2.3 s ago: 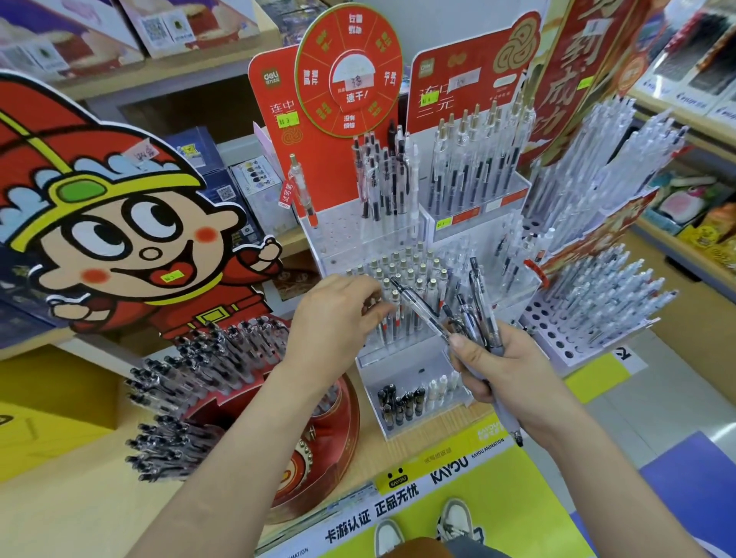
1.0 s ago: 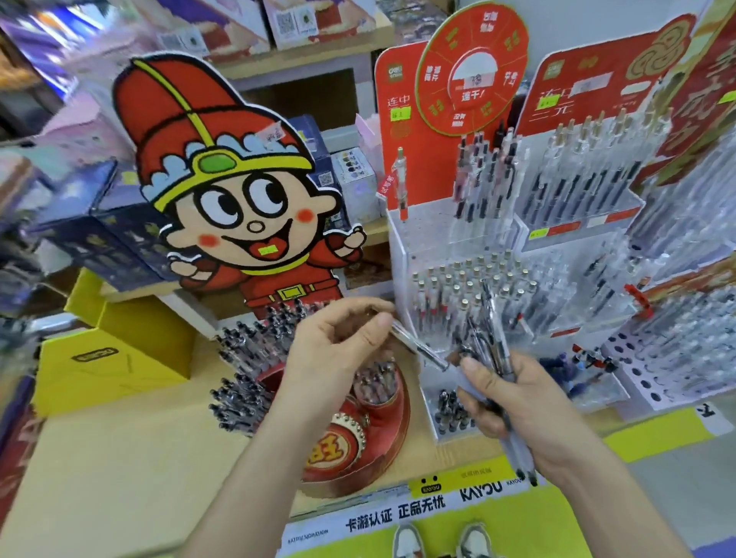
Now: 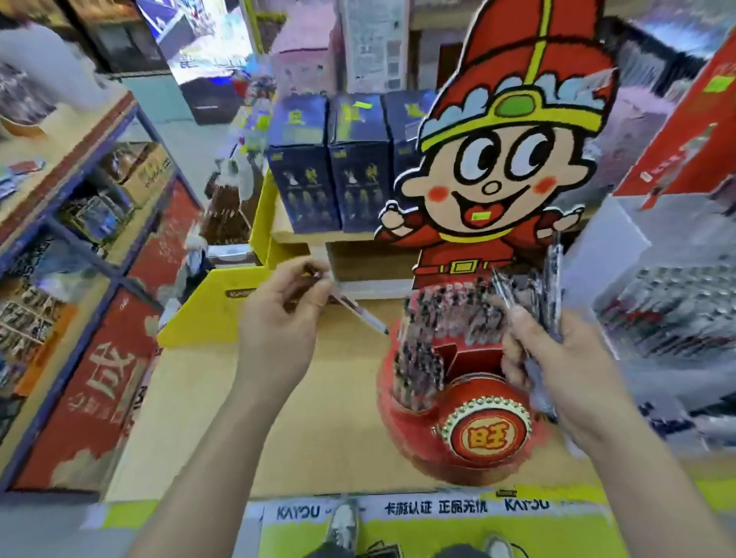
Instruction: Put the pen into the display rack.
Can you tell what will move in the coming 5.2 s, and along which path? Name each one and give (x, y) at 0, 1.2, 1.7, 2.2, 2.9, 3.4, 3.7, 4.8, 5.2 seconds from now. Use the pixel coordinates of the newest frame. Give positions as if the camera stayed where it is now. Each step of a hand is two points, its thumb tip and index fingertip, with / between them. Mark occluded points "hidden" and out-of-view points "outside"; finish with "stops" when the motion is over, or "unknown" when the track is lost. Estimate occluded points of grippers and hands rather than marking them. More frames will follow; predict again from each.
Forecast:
clear pen with grey grip: (513, 316) (444, 304) (422, 316) (397, 243) hidden hidden hidden hidden hidden
clear pen with grey grip: hidden (466, 286) (443, 288) (517, 303) (486, 298) (484, 303) (478, 299) (484, 301) (466, 235)
clear pen with grey grip: (553, 299) (482, 282) (459, 285) (529, 293) (509, 286) (507, 288) (500, 284) (501, 279) (580, 287)
left hand: (324, 282)/(328, 269) (399, 302)/(422, 286) (404, 257)/(423, 251) (398, 212)/(398, 213) (437, 277)/(429, 276) (436, 277)/(434, 271) (449, 279)/(454, 280) (475, 250)/(483, 243) (461, 203)/(473, 204)
right hand: (511, 312)/(498, 326) (443, 290)/(436, 278) (422, 299)/(411, 299) (509, 285)/(489, 270) (483, 284)/(474, 271) (484, 287)/(476, 267) (479, 281)/(468, 268) (488, 284)/(463, 282) (581, 277)/(552, 259)

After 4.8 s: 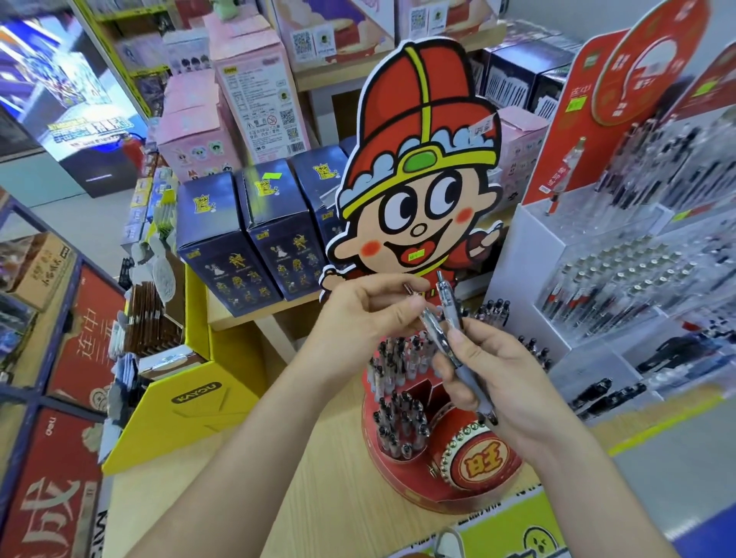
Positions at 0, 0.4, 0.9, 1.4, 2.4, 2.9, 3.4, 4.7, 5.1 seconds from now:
clear pen with grey grip: (446, 349) (411, 293) (416, 323) hidden hidden hidden hidden hidden hidden
clear pen with grey grip: (454, 322) (524, 309) (506, 316) (490, 322) (431, 309) (394, 311) (408, 313) hidden hidden
left hand: (423, 302)/(428, 289) (397, 262)/(409, 263) (417, 309)/(420, 305) (427, 315)/(428, 309) (398, 263)/(401, 258) (385, 288)/(392, 271) (407, 307)/(416, 294) (376, 306)/(385, 294) (414, 311)/(421, 303)
right hand: (444, 332)/(420, 334) (522, 298)/(493, 289) (505, 310)/(491, 295) (488, 318)/(487, 309) (473, 320)/(466, 312) (461, 338)/(445, 309) (459, 337)/(447, 310) (465, 326)/(463, 286) (464, 327)/(460, 284)

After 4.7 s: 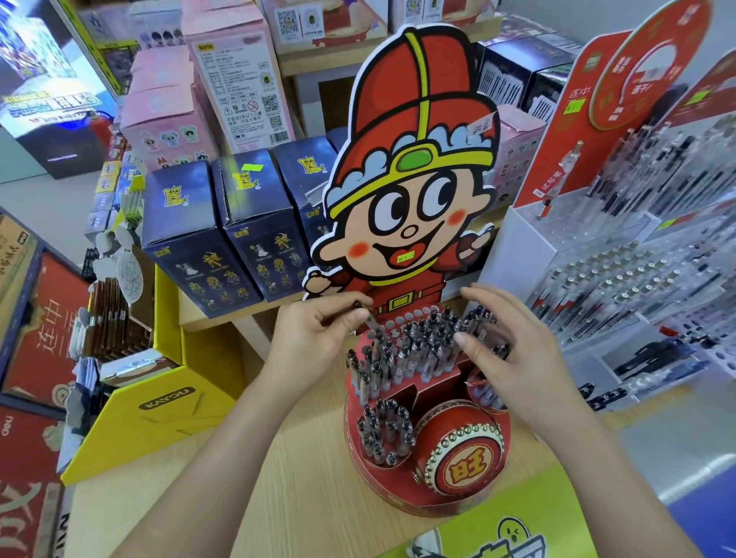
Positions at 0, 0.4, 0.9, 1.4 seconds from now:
left hand: (363, 310)/(373, 298) (402, 316)/(410, 308) (407, 313)/(421, 311) (404, 300)/(408, 316)
right hand: (455, 333)/(454, 291) (454, 334)/(451, 290) (481, 318)/(467, 299) (493, 318)/(481, 292)

